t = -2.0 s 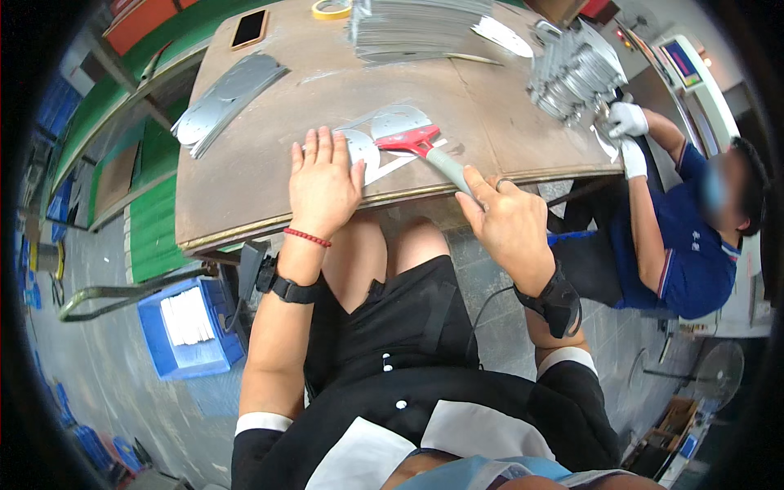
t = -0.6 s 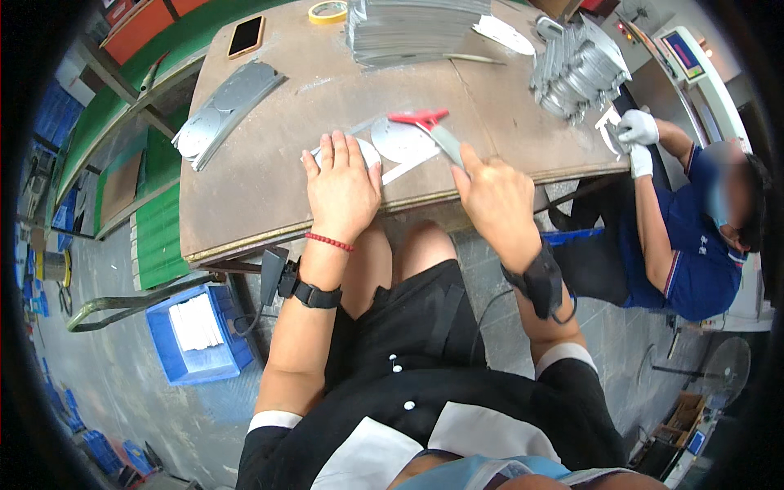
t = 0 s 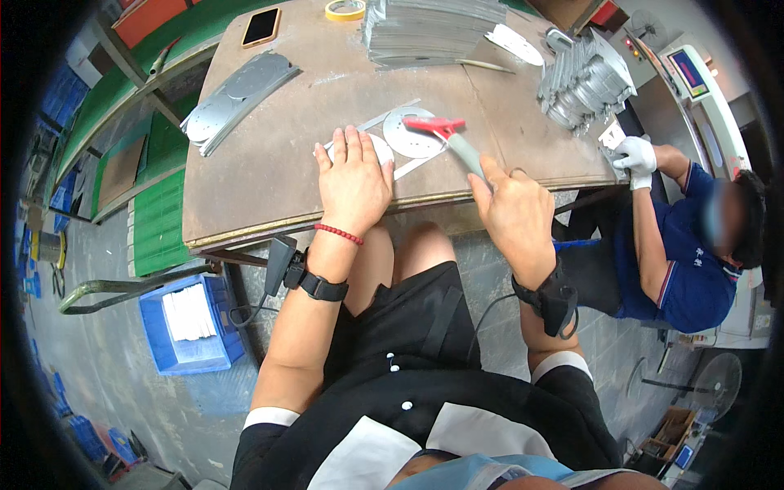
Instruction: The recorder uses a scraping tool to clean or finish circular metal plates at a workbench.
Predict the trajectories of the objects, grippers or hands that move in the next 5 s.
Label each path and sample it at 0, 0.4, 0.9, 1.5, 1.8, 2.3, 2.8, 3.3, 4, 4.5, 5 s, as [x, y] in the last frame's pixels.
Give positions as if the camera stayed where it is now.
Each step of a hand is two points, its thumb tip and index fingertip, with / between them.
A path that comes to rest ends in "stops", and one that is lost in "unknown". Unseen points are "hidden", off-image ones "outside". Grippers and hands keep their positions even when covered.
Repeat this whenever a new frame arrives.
red scraper with grey handle: [459, 145] [452, 136] [462, 140] [471, 140] [474, 138] [491, 154] [486, 154] [518, 198] [490, 192] [487, 192] [515, 203]
double-disc metal plate with side strips: [387, 142] [389, 145] [393, 148] [395, 149] [397, 146] [404, 156] stops
left hand: [386, 167]/[361, 136] [387, 164]/[363, 135] [387, 164]/[366, 135] [389, 170]/[373, 138] [390, 166]/[375, 135] [394, 174]/[381, 142] [393, 174]/[383, 141] [392, 173]/[382, 141] [394, 172]/[385, 141] [392, 172]/[382, 141] [388, 200]/[351, 135]
right hand: [478, 184]/[488, 167] [468, 172]/[481, 161] [476, 166]/[490, 162] [490, 172]/[500, 162] [492, 173]/[502, 162] [506, 187]/[517, 177] [498, 191]/[509, 176] [543, 239]/[552, 213] [523, 234]/[525, 206] [519, 235]/[523, 209] [539, 247]/[549, 223]

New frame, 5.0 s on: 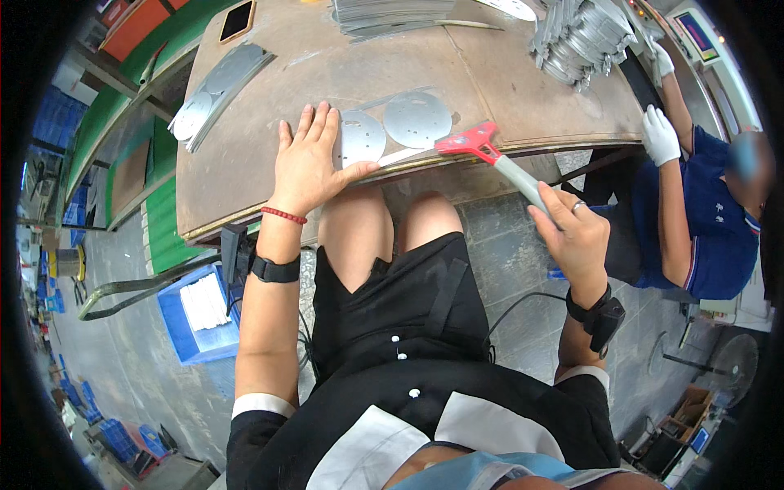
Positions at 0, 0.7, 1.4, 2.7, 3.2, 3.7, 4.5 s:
red scraper with grey handle: [506, 165] [484, 131] [512, 145] [426, 125] [417, 116] [409, 103] [473, 97]
double-disc metal plate with side strips: [385, 129] [387, 131] [404, 124] [410, 123] [404, 113] [403, 106] [399, 113]
left hand: [372, 173]/[329, 112] [366, 165]/[319, 110] [387, 198]/[382, 172] [429, 191]/[432, 174] [421, 183]/[426, 163] [421, 187]/[425, 160] [411, 190]/[409, 171]
right hand: [537, 213]/[546, 186] [515, 173]/[522, 149] [538, 195]/[551, 172] [451, 179]/[463, 154] [437, 160]/[451, 136] [422, 140]/[439, 128] [501, 132]/[511, 114]

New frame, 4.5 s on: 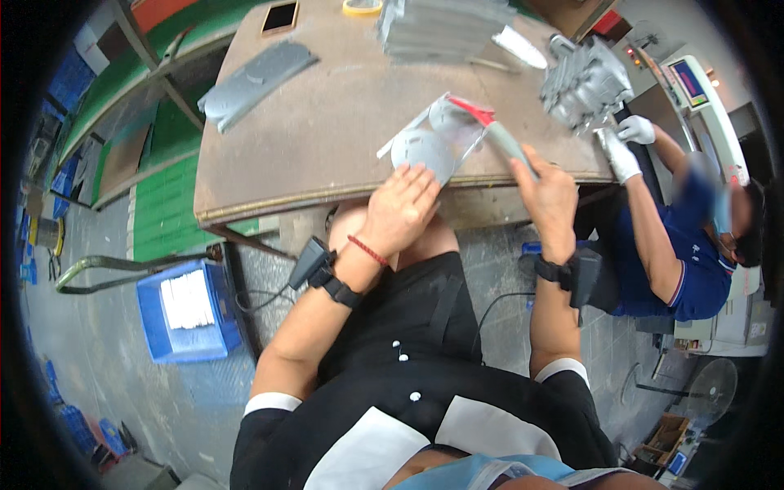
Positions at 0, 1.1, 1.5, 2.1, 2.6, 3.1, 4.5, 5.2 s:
red scraper with grey handle: [500, 134] [488, 153] [435, 126] [407, 138] [388, 133] [484, 124] [499, 172] [502, 179]
double-disc metal plate with side strips: [439, 137] [398, 156] [398, 154] [391, 155] [390, 157] [401, 152] [349, 208] [327, 195]
left hand: [435, 206]/[438, 189] [424, 211]/[432, 172] [425, 199]/[432, 173] [427, 201]/[432, 175] [426, 208]/[432, 178] [439, 201]/[442, 215] [312, 191]/[312, 205] [288, 175]/[286, 194]
right hand: [519, 165]/[527, 151] [519, 186]/[524, 165] [471, 157]/[470, 137] [438, 165]/[436, 140] [422, 160]/[420, 137] [507, 157]/[515, 141] [549, 201]/[547, 172] [549, 206]/[547, 177]

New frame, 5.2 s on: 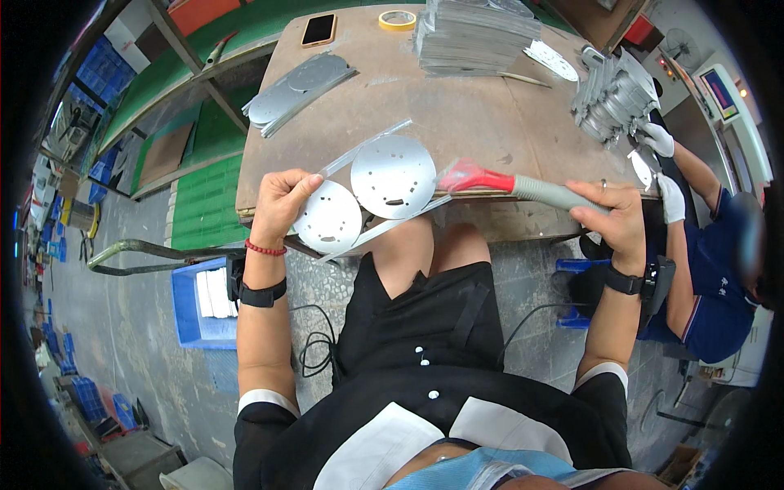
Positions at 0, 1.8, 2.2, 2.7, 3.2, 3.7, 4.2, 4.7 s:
red scraper with grey handle: [524, 187] [515, 201] [534, 217] [524, 208] [535, 198] [573, 185] [561, 206] [560, 206]
double-disc metal plate with side strips: [358, 200] [366, 218] [369, 208] [385, 221] [387, 218] [400, 187] [435, 173] [443, 171]
left hand: [320, 180]/[319, 197] [332, 197]/[331, 207] [332, 187]/[333, 198] [352, 192]/[350, 201] [357, 192]/[355, 200] [362, 173]/[363, 182] [391, 178]/[403, 188] [398, 189]/[412, 188]
right hand: [570, 215]/[569, 186] [564, 224]/[562, 196] [575, 243]/[575, 215] [568, 236]/[568, 208] [581, 230]/[583, 203] [599, 229]/[604, 204] [577, 250]/[574, 227] [567, 259]/[586, 239]

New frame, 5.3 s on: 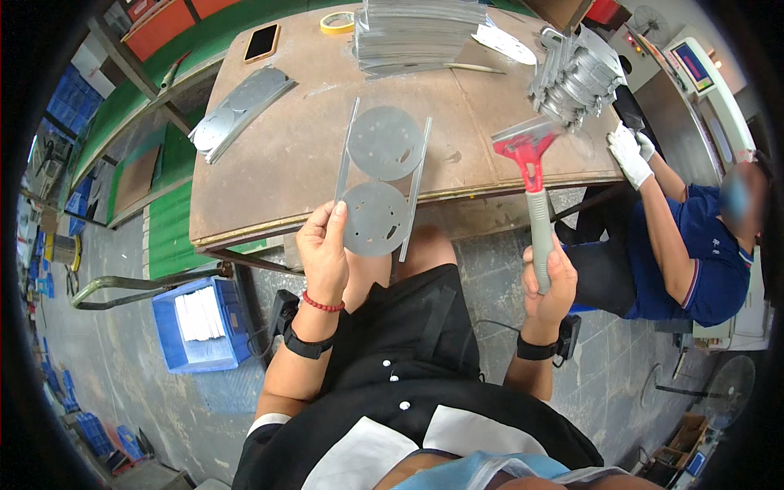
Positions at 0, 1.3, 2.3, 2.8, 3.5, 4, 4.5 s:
red scraper with grey handle: [537, 202] [488, 208] [470, 207] [471, 206] [470, 204] [456, 224] [463, 227]
double-disc metal plate with side strips: [380, 181] [386, 180] [380, 175] [373, 172] [379, 172] [368, 166] [355, 161]
left hand: [340, 209]/[351, 203] [346, 213]/[355, 204] [347, 211]/[345, 202] [343, 209]/[347, 201] [347, 211]/[349, 200] [333, 203]/[339, 193] [320, 198]/[332, 190]
right hand: [555, 255]/[541, 233] [522, 255]/[497, 237] [506, 254]/[481, 269] [507, 254]/[480, 243] [502, 253]/[477, 236] [490, 269]/[466, 254] [498, 274]/[479, 251]

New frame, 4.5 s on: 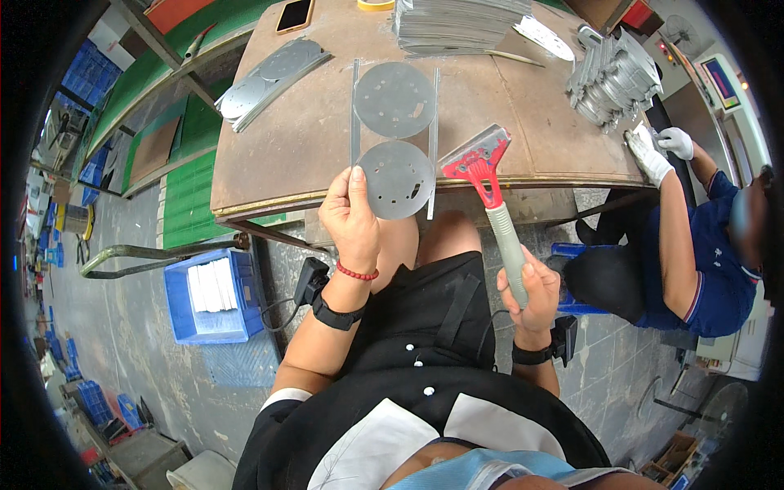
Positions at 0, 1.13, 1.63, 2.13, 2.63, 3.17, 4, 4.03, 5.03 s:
red scraper with grey handle: [499, 217] [481, 221] [507, 226] [483, 230] [476, 236] [520, 156] [505, 138] stops
double-disc metal plate with side strips: [394, 140] hidden [388, 131] [396, 135] [406, 143] [393, 138] [422, 166] [424, 169] [411, 219]
right hand: [529, 268]/[512, 243] [517, 268]/[504, 245] [546, 266]/[525, 245] [520, 269]/[505, 249] [519, 270]/[502, 251] [540, 209]/[544, 188] [476, 223]/[470, 215] [481, 222]/[473, 215] [488, 220]/[477, 222]

